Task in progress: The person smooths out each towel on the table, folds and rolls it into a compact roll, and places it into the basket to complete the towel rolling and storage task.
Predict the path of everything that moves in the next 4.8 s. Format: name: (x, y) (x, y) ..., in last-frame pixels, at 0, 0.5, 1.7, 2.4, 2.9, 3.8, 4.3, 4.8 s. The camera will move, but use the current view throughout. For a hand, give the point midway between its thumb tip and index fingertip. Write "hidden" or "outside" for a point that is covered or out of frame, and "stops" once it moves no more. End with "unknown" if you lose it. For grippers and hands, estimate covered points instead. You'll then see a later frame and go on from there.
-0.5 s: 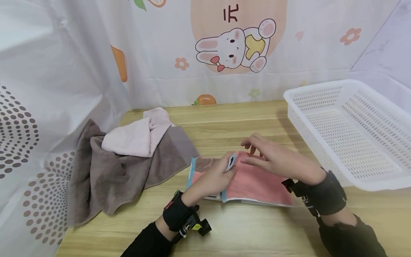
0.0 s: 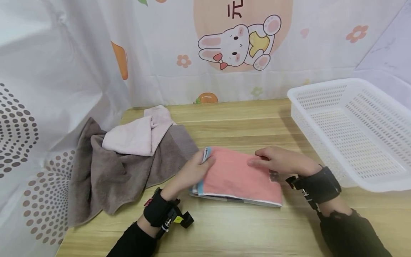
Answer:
pink and brown bear towel: (238, 176) (234, 177) (240, 176) (241, 177) (242, 183) (243, 192) stops
left hand: (220, 155) (208, 155) (214, 159) (219, 168) (219, 178) (234, 211) (238, 154) (234, 148)
right hand: (260, 165) (260, 165) (277, 164) (267, 170) (265, 171) (250, 169) (251, 153) (255, 154)

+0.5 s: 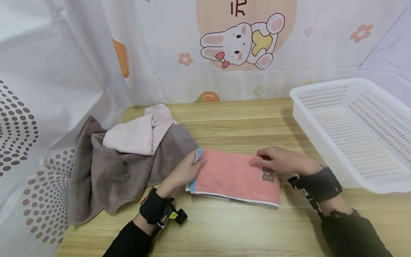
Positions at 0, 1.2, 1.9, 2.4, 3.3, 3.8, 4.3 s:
pink and brown bear towel: (236, 177) (242, 176) (243, 177) (244, 183) (245, 192) stops
left hand: (210, 155) (216, 158) (220, 168) (220, 178) (236, 212) (240, 154) (236, 148)
right hand: (263, 165) (279, 164) (269, 171) (267, 171) (253, 169) (253, 153) (257, 154)

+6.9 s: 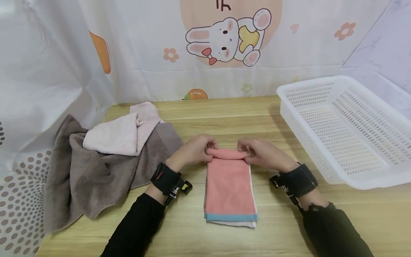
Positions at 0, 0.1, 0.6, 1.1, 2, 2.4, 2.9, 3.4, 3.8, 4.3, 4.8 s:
pink and brown bear towel: (230, 186) (229, 184) (228, 185) (230, 186) (229, 184) (231, 179) (230, 172) (231, 175) (231, 174) (232, 173) (230, 161)

